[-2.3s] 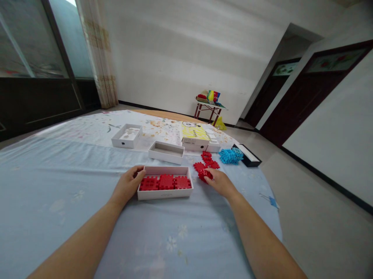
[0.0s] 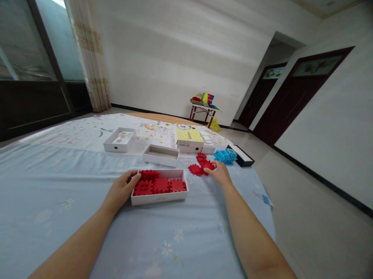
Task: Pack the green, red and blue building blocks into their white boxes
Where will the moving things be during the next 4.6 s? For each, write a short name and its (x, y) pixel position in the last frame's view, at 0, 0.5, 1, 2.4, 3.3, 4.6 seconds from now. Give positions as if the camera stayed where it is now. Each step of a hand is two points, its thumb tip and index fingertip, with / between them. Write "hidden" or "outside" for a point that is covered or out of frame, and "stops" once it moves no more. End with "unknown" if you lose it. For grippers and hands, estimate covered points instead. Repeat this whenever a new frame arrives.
stack of red building blocks: (207, 167) (207, 168) hidden (202, 174) (191, 167) (195, 181)

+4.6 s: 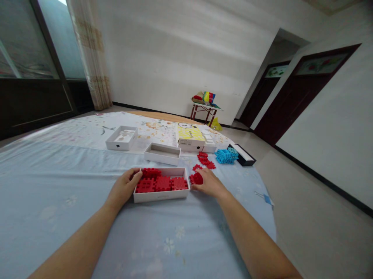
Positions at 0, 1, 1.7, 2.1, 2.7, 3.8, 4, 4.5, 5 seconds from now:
stack of red building blocks: (196, 179) (207, 172) (201, 162) (172, 170) (166, 172) stops
red block with holes: hidden hidden hidden hidden hidden (199, 167) (199, 169) (204, 178) (204, 178)
left hand: (143, 173)/(145, 172) (142, 173)/(144, 172) (142, 174)/(145, 173) (142, 173)/(145, 172) (142, 173)/(145, 172) (137, 170)/(140, 167) (135, 169)/(138, 168) (136, 169)/(140, 169) (138, 169)/(141, 170)
right hand: (193, 187)/(195, 170) (210, 172)/(207, 163) (206, 164)/(203, 152) (175, 171)/(170, 164) (176, 173)/(173, 170) (199, 173)/(199, 166) (199, 173)/(200, 166) (203, 163)/(203, 158) (199, 167)/(198, 159)

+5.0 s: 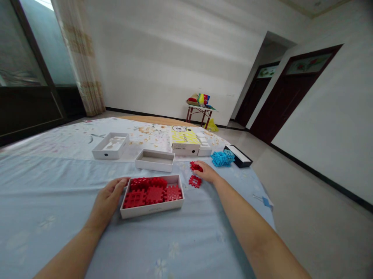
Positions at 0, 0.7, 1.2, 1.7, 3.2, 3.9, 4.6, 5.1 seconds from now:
stack of red building blocks: (196, 167) (201, 181) (201, 181) (203, 178) (202, 178) (202, 178) (208, 173) (211, 173)
right hand: (195, 172)/(193, 164) (208, 173)/(206, 171) (211, 177)/(209, 171) (205, 181)/(201, 171) (202, 186)/(199, 178) (202, 184)/(198, 173) (207, 176)/(209, 166) (211, 177)/(212, 164)

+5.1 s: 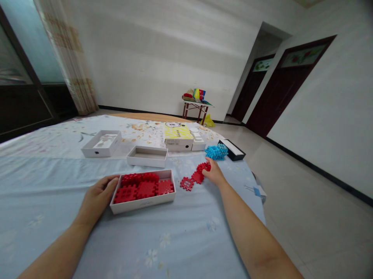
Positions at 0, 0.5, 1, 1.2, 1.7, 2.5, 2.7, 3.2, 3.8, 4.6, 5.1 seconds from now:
stack of red building blocks: (204, 167) (203, 168) (204, 168) (205, 168) (205, 170) (201, 160) (203, 159) (202, 158) (198, 163) (169, 169) (163, 174)
right hand: (204, 171)/(205, 159) (201, 172)/(204, 160) (203, 172)/(206, 160) (202, 172)/(206, 161) (210, 176)/(203, 164) (202, 158)/(203, 160) (202, 156)/(203, 156) (202, 156)/(202, 155) (200, 161)/(199, 160) (171, 172)/(167, 164) (163, 177)/(160, 171)

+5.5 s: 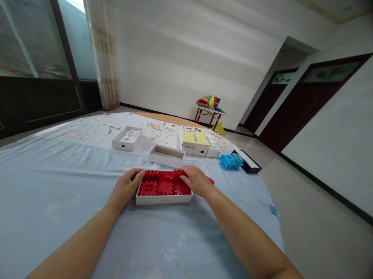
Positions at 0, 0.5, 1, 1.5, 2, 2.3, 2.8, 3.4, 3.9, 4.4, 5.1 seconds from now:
red block with holes: (201, 190) (201, 190) (201, 190) (201, 190) (201, 189) (201, 188) (200, 187) (194, 176) (181, 188) stops
solid red block: (210, 181) (210, 181) (210, 181) (210, 181) (210, 181) (210, 181) (210, 181) (210, 181) (210, 181) (209, 180) (174, 186)
right hand: (180, 177)/(176, 171) (180, 182)/(176, 174) (184, 178)/(185, 177) (184, 176)/(184, 177) (202, 185)/(203, 181) (202, 197)/(201, 186) (200, 196)/(201, 189) (201, 180)/(194, 176) (187, 196)/(183, 193) (211, 184)/(212, 175) (171, 198)/(169, 184)

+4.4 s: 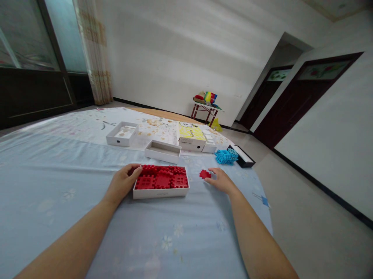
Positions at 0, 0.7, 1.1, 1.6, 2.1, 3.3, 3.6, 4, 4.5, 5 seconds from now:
white box lid: (163, 151) (163, 151) (163, 151) (162, 151) (166, 153) (197, 162) (197, 162) (185, 157) (171, 168) (162, 171)
solid red block: (205, 174) (170, 180) (161, 181) (163, 181) (163, 181) (163, 181) (163, 181) (163, 181) hidden hidden
left hand: (143, 168)/(142, 168) (142, 169)/(143, 169) (142, 169)/(143, 169) (138, 166)/(143, 170) (138, 166)/(143, 170) (139, 167)/(143, 169) (139, 167)/(143, 168) (139, 167)/(144, 168) (137, 166)/(143, 168) (135, 166)/(144, 166)
right hand: (206, 178)/(207, 170) (167, 191)/(165, 178) (164, 188)/(161, 179) (173, 162)/(171, 159) (180, 156)/(178, 156) (206, 161)/(208, 159) (200, 172)/(207, 160) (197, 171)/(198, 154) (188, 183)/(185, 162) (181, 185)/(178, 164)

